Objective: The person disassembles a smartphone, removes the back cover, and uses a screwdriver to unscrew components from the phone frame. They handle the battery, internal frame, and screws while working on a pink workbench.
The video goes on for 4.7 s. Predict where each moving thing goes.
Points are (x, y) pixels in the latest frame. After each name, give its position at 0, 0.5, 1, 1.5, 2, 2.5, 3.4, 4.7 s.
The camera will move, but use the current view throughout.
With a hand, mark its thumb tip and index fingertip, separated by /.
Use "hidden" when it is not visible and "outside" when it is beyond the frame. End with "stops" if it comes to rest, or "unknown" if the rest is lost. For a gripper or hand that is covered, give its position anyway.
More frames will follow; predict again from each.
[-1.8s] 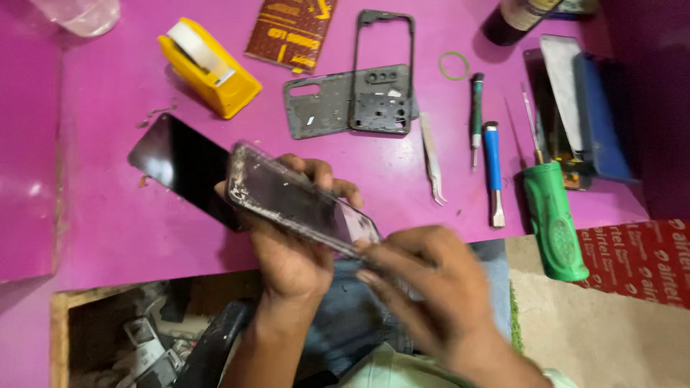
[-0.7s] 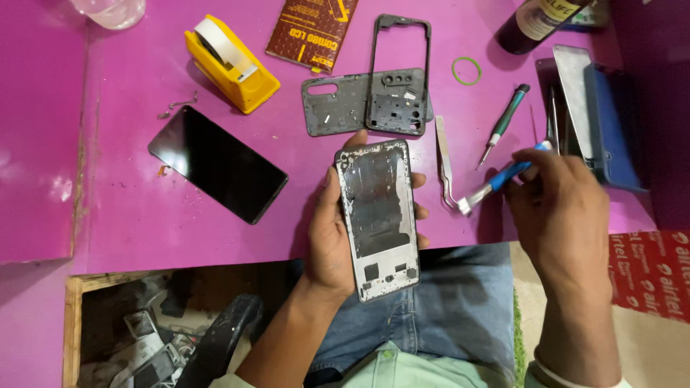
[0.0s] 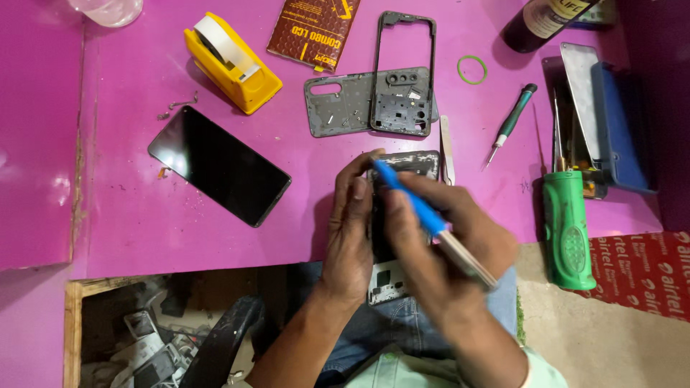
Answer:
opened smartphone chassis with battery: (397, 226) (399, 226) (364, 206) (375, 214) (342, 199) (274, 193) (259, 169) (235, 173)
blue-handled metal pry tool: (433, 223) (457, 199) (465, 305) (480, 242) (509, 133) hidden hidden (460, 140)
brown and yellow LCD box: (314, 30) (314, 30) (314, 30) (314, 30) (314, 30) (314, 30) outside hidden
left hand: (352, 185)/(376, 156) (358, 180)/(381, 148) (309, 165)/(376, 141) (316, 167)/(380, 141) (275, 159)/(343, 133) (234, 163)/(238, 140) (267, 137)/(194, 111) (228, 196)/(204, 162)
right hand: (399, 199)/(416, 179) (424, 181)/(421, 169) (440, 294)/(439, 276) (437, 228)/(443, 211) (486, 126)/(513, 152) (341, 24)/(383, 14) outside unknown

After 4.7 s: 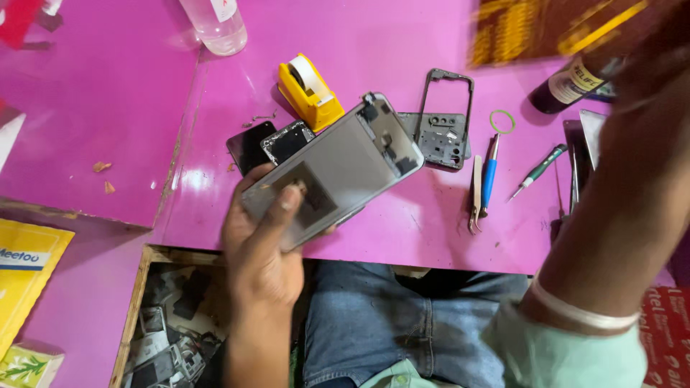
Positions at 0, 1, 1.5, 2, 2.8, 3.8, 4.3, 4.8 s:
replacement screen with printed film and yellow tab: (332, 172) (333, 263) (385, 199) (366, 193) (370, 199) (393, 205) (398, 205) (400, 206)
left hand: (290, 193)/(270, 166) (280, 256)/(266, 233) (350, 183)/(368, 166) (376, 213)/(390, 164) (379, 216)/(394, 171) (401, 220)/(419, 178) (408, 218)/(429, 179) (408, 220)/(429, 180)

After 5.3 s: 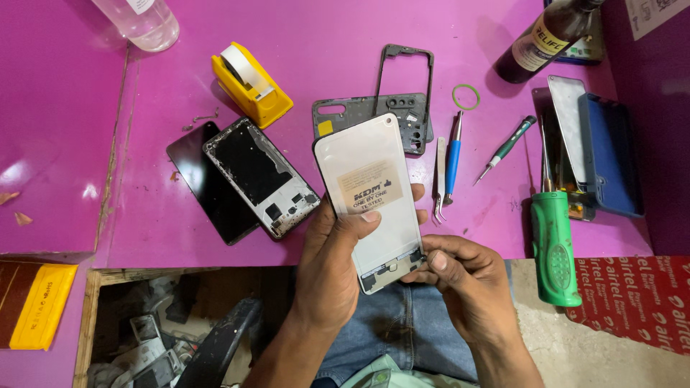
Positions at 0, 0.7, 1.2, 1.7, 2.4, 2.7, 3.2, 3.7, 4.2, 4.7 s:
opened smartphone chassis with battery: (261, 177) (259, 174) (257, 172) (240, 176) (310, 184) (306, 190) (327, 199) (326, 204) (346, 196) (331, 187)
replacement screen with printed film and yellow tab: (370, 202) (457, 196) (449, 207) (451, 211) (348, 176) (344, 178) (348, 181) (350, 186) (362, 187) (331, 209)
left hand: (370, 217)/(391, 174) (297, 178)/(191, 155) (287, 174)/(188, 149) (233, 170)/(205, 136) (275, 176)/(320, 136) (278, 175)/(320, 134) (304, 181)/(295, 125) (310, 198)/(308, 132) (329, 214)/(335, 155) (303, 220)/(301, 187)
right hand: (444, 253)/(421, 242) (517, 222)/(436, 192) (502, 230)/(418, 193) (467, 249)/(442, 183) (344, 233)/(370, 152) (339, 237)/(364, 155) (344, 242)/(364, 159) (355, 254)/(369, 177) (358, 246)/(384, 171) (445, 237)/(460, 186)

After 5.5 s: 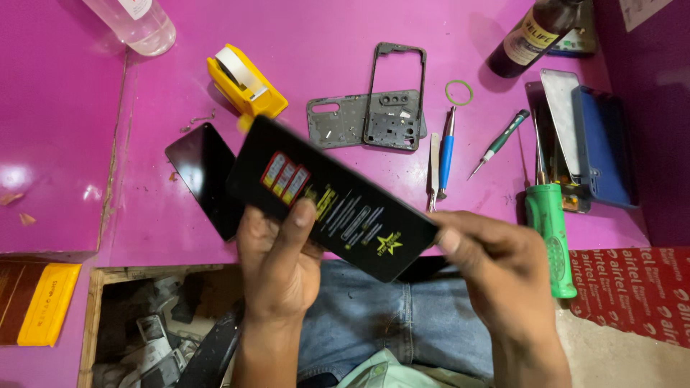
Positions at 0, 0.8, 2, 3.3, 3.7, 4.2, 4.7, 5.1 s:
opened smartphone chassis with battery: (334, 196) (357, 211) (368, 243) (454, 263) (455, 292) (442, 295) (423, 289) (394, 214)
replacement screen with printed film and yellow tab: (331, 200) (356, 213) (366, 254) (442, 275) (452, 301) (439, 302) (394, 296) (351, 112)
left hand: (306, 208)/(300, 175) (352, 225)/(360, 199) (346, 254)/(331, 214) (387, 294)/(386, 242) (398, 290)/(411, 261) (394, 296)/(404, 267) (373, 274)/(349, 218) (383, 233)/(378, 185)
right hand: (442, 238)/(427, 224) (430, 258)/(408, 244) (415, 287)/(421, 258) (469, 279)/(494, 247) (447, 326)/(471, 273) (446, 319)/(458, 276) (444, 312)/(453, 277) (426, 290)/(450, 260)

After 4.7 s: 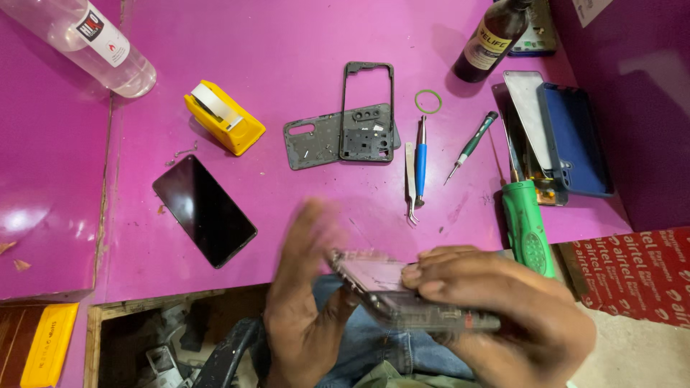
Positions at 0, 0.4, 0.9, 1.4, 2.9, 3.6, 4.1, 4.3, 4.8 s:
opened smartphone chassis with battery: (404, 296) (375, 225) (346, 200) (331, 198) (304, 241) (270, 250) (310, 233) (316, 234) (270, 256)
replacement screen with printed film and yellow tab: (377, 306) (323, 132) (286, 103) hidden (223, 154) (161, 191) (270, 228) (283, 246) (150, 224)
left hand: (360, 286)/(331, 233) (364, 244)/(359, 198) (355, 235)/(330, 177) (358, 261)/(313, 196) (276, 250)/(326, 180) (195, 268)/(280, 179) (253, 249)/(262, 175) (249, 252)/(260, 176) (189, 295)/(250, 186)
right hand: (427, 317)/(431, 282) (413, 297)/(432, 265) (429, 268)/(414, 240) (427, 271)/(412, 241) (387, 342)/(429, 252) (351, 368)/(436, 246) (370, 340)/(387, 240) (373, 334)/(383, 241) (348, 377)/(419, 226)

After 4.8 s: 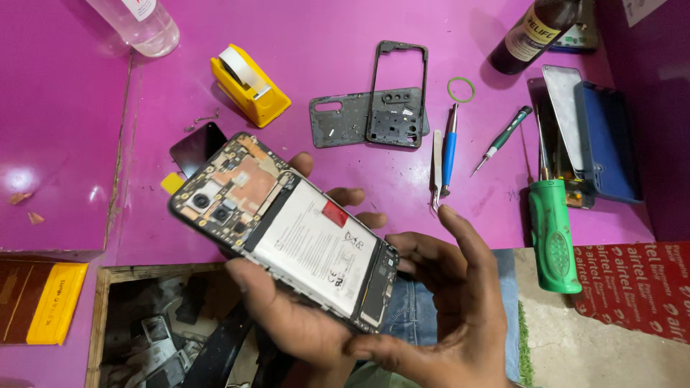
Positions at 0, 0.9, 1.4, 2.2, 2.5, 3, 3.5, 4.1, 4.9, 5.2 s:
opened smartphone chassis with battery: (291, 232) (320, 249) (318, 256) (327, 257) (318, 252) (343, 257) (389, 284) (371, 268) (363, 272) (365, 275)
replacement screen with printed film and yellow tab: (175, 186) (243, 153) (239, 156) (255, 152) (238, 144) (293, 143) (376, 192) (365, 274) (348, 275) (349, 278)
left hand: (213, 263)/(274, 159) (235, 220)/(304, 168) (236, 230)/(306, 174) (249, 223)/(326, 175) (232, 225)/(309, 167) (273, 230)/(366, 177) (329, 266)/(412, 227) (330, 255)/(344, 221) (357, 247)/(356, 239) (361, 251)/(359, 242)
right hand: (361, 360)/(442, 216) (394, 306)/(417, 278) (409, 307)/(419, 287) (413, 314)/(420, 296) (403, 315)/(429, 297) (436, 315)/(463, 243) (429, 247)/(419, 211) (384, 303)/(390, 270) (403, 283)/(389, 273) (405, 289)/(391, 274)

